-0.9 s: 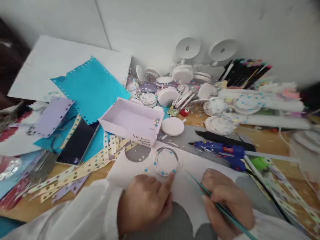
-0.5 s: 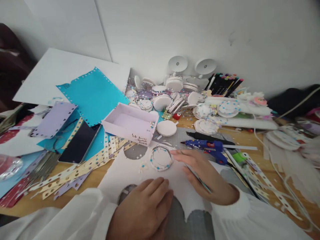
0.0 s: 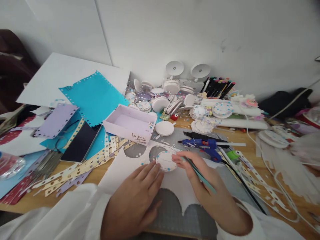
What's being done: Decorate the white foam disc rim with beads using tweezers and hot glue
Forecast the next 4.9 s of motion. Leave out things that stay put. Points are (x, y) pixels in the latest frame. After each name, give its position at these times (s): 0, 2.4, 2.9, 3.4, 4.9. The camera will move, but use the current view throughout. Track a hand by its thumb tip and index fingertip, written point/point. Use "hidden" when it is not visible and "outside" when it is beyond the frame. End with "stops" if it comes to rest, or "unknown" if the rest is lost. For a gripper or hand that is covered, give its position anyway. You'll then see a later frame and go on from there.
teal tweezers: (199, 175) (156, 189) (167, 185) (182, 185) (169, 177)
white foam disc with blue-beaded wire rim: (166, 161) (167, 153) stops
tiny white bead: hidden hidden (147, 166) (163, 161) hidden
right hand: (184, 164)/(177, 156) (154, 189)/(152, 195) (163, 181)/(162, 187) (173, 176)/(183, 192) (171, 170)/(175, 191)

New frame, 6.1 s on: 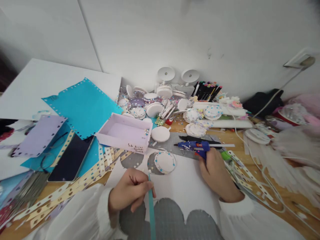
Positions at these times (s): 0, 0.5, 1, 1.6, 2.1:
blue hot glue gun: (196, 146) (190, 161) (187, 165) (186, 166) (207, 145)
tiny white bead: (150, 171) (152, 174) (155, 183) (155, 184) (153, 179)
left hand: (156, 181)/(151, 203) (158, 185)/(147, 209) (156, 195)/(147, 217) (155, 199)/(151, 218) (158, 190)/(138, 212)
right hand: (202, 156)/(201, 155) (186, 165)/(189, 162) (184, 172)/(186, 165) (184, 171)/(186, 164) (199, 151)/(206, 150)

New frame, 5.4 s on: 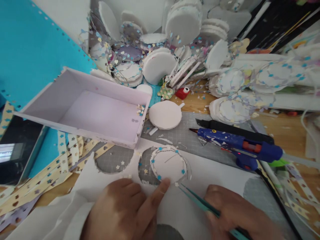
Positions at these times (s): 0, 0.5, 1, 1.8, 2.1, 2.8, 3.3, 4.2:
teal tweezers: hidden hidden hidden (229, 198) (230, 201) (235, 209) (237, 209) (236, 215)

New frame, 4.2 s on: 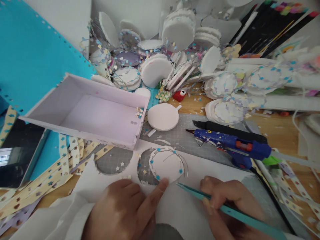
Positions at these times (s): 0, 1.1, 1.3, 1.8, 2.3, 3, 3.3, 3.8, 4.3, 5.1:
teal tweezers: (230, 211) (244, 210) (247, 210) (264, 220) hidden outside outside outside outside outside
white foam disc with blue-beaded wire rim: (166, 165) (166, 165) (166, 165) (161, 170) (165, 217) (170, 236) (169, 236) stops
left hand: (150, 198)/(168, 180) (150, 198)/(168, 180) (153, 198)/(168, 182) (160, 197)/(161, 188) (153, 236)/(156, 216) outside/(167, 230) outside/(168, 230) outside/(171, 239) outside/(173, 239) outside

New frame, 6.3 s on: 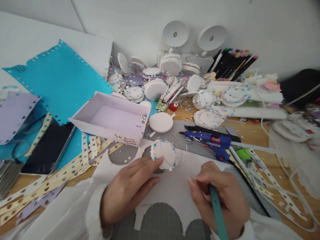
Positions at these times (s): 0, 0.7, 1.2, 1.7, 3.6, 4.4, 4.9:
teal tweezers: (217, 210) (226, 174) (207, 196) (204, 210) (232, 225) (156, 209) (168, 213)
tiny cream bead: hidden hidden hidden hidden hidden (134, 177) (146, 182)
left hand: (157, 179)/(164, 161) (156, 175)/(163, 171) (178, 214)/(179, 214) (168, 232)/outside (25, 211)/(44, 202) (112, 155)/(117, 171) (142, 187)/(146, 184)
right hand: (190, 182)/(196, 183) (198, 167)/(197, 172) (178, 204)/(185, 196) (171, 237)/(183, 210) (197, 203)/(199, 207) (147, 196)/(144, 210) (159, 200)/outside

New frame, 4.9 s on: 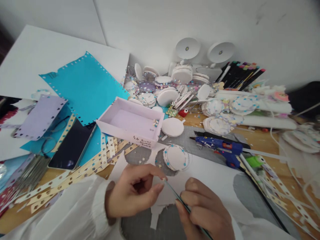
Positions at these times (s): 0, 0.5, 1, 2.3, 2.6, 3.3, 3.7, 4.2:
teal tweezers: (188, 209) (194, 210) (194, 210) (161, 209) (160, 211) (161, 207) stops
blue hot glue gun: (221, 146) (221, 146) (221, 146) (218, 145) (255, 149) (216, 175) (214, 176) (216, 179)
tiny cream bead: (165, 180) (166, 182) (167, 183) (156, 166) (158, 168) (164, 177) (165, 177) (165, 180)
left hand: (161, 184)/(165, 182) (163, 182)/(166, 189) (164, 184)/(166, 191) (165, 177)/(163, 193) (166, 178)/(162, 196) (170, 189)/(163, 212) (172, 189)/(164, 214) (171, 191)/(164, 217)
right hand: (178, 197)/(198, 233) (183, 201)/(196, 224) (184, 201)/(198, 233) (223, 158)/(226, 154) (236, 156)/(245, 162) (202, 176)/(206, 176) (199, 176)/(206, 174) (201, 174)/(210, 172)

